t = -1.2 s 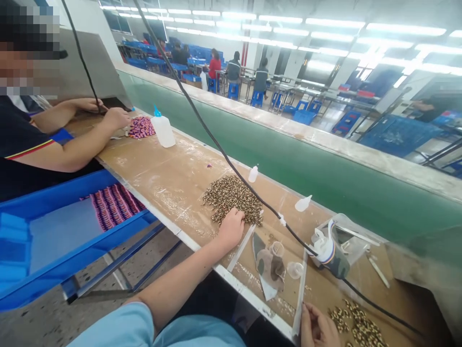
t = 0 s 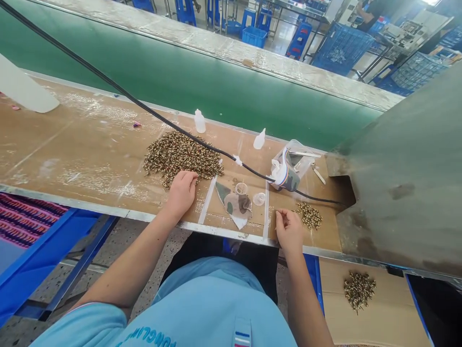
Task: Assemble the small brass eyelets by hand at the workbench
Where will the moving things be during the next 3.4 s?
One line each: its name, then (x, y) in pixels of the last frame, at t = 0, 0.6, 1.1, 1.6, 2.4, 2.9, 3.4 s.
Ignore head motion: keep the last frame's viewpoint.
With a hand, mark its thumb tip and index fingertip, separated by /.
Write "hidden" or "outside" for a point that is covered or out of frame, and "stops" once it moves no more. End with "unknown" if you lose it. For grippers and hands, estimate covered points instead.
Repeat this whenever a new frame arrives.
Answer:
small brass eyelet: hidden (223, 193) (252, 215) (251, 214) (251, 217) stops
left hand: (194, 178)/(199, 180) (219, 196)/(223, 195) (255, 215)/(253, 217) (254, 215)/(251, 217) (253, 217)/(252, 219) (249, 220)/(252, 223) (249, 220)/(253, 224)
right hand: (278, 212)/(275, 213) (274, 210)/(272, 212) (255, 217)/(252, 218) (254, 216)/(252, 219) (255, 217)/(253, 219) (255, 220)/(253, 221) (256, 221)/(254, 222)

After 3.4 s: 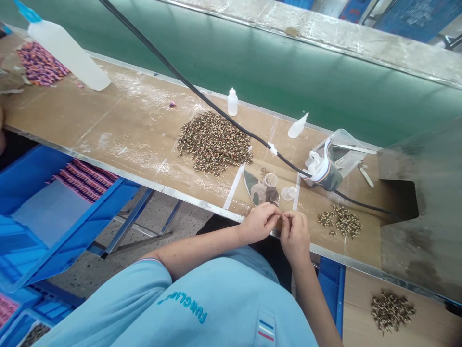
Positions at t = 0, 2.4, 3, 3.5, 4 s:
thin applicator stick: hidden (296, 206) (294, 193) stops
small brass eyelet: hidden (244, 178) (271, 204) stops
left hand: (277, 215)/(280, 219) (243, 182)/(245, 182) (273, 207)/(269, 205) stops
right hand: (284, 217)/(281, 218) (298, 208)/(296, 210) (298, 193)/(297, 196) stops

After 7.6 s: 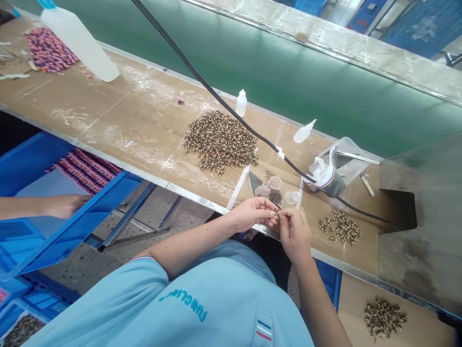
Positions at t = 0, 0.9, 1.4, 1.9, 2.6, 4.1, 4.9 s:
left hand: (280, 214)/(275, 211) (281, 217)/(275, 215) (277, 224)/(275, 223) (281, 222)/(278, 218) (282, 223)/(280, 220) (279, 217)/(279, 221) (278, 217)/(280, 219)
right hand: (282, 216)/(278, 217) (284, 219)/(283, 220) (283, 228)/(280, 226) (301, 220)/(300, 223) (306, 209)/(304, 211) (283, 220)/(280, 218) (287, 219)/(283, 221)

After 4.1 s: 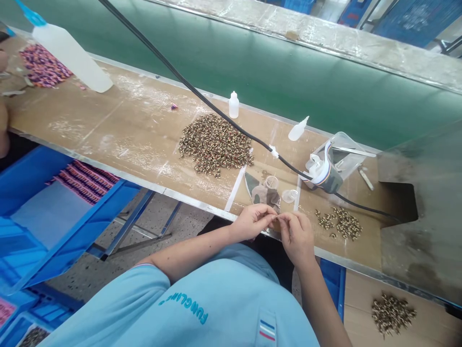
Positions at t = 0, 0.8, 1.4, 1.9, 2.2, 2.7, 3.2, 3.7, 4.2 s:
thin applicator stick: hidden hidden (288, 213) (292, 212) (292, 212) (294, 209) (295, 206) (296, 199) (292, 195)
small brass eyelet: hidden hidden hidden hidden (215, 168) (255, 189) (263, 195) (264, 199) (261, 196)
left hand: (276, 217)/(277, 220) (275, 217)/(278, 219) (222, 183)/(226, 183) (215, 174)/(220, 176) (215, 169)/(217, 170) (256, 191)/(255, 188) (263, 196)/(257, 196) (264, 201)/(263, 199) (261, 198)/(261, 196)
right hand: (281, 219)/(278, 218) (284, 218)/(281, 220) (290, 217)/(290, 216) (293, 215)/(293, 215) (294, 215)/(294, 214) (296, 213)/(295, 213) (299, 209)/(297, 211) (301, 200)/(301, 203) (296, 194)/(299, 200)

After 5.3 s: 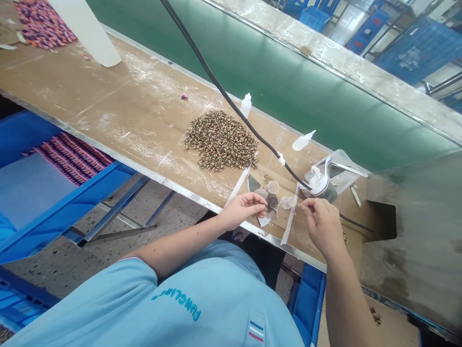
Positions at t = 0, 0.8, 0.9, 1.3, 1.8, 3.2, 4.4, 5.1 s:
thin applicator stick: (297, 205) (279, 215) (278, 215) (277, 216) (277, 218) hidden hidden hidden
small brass eyelet: (266, 204) (276, 213) (275, 213) (274, 214) (273, 216) (275, 222) stops
left hand: (269, 208)/(265, 205) (276, 214)/(272, 212) (277, 215)/(270, 212) (277, 216)/(269, 212) (277, 218)/(269, 214) (277, 223)/(272, 221) (279, 221)/(274, 219) (282, 220)/(276, 222)
right hand: (303, 205)/(301, 208) (281, 216)/(280, 219) (280, 216)/(279, 219) (279, 216)/(277, 219) (279, 219)/(275, 220) (277, 226)/(276, 226) (296, 218)/(294, 220) (279, 221)/(276, 221)

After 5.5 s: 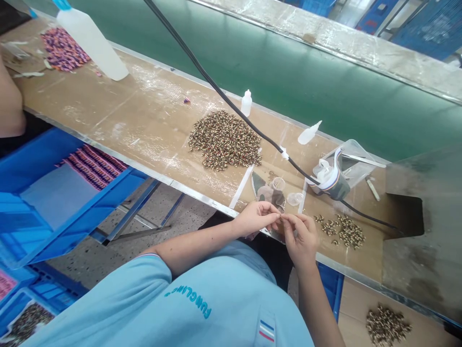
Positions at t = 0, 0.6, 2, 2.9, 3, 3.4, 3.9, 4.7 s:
thin applicator stick: hidden hidden hidden (299, 211) (300, 210) (301, 205) (298, 199) (297, 200)
small brass eyelet: hidden hidden hidden hidden hidden hidden (251, 185) (265, 200)
left hand: (286, 217)/(280, 219) (283, 219)/(280, 220) (278, 219)/(281, 221) (226, 167)/(227, 169) (224, 167)/(228, 166) (229, 164)/(231, 169) (248, 188)/(252, 187) (266, 203)/(265, 201)
right hand: (286, 220)/(281, 217) (285, 220)/(282, 219) (286, 220)/(284, 221) (301, 214)/(301, 215) (302, 214)/(302, 214) (305, 206)/(305, 208) (303, 198)/(304, 203) (302, 199)/(304, 203)

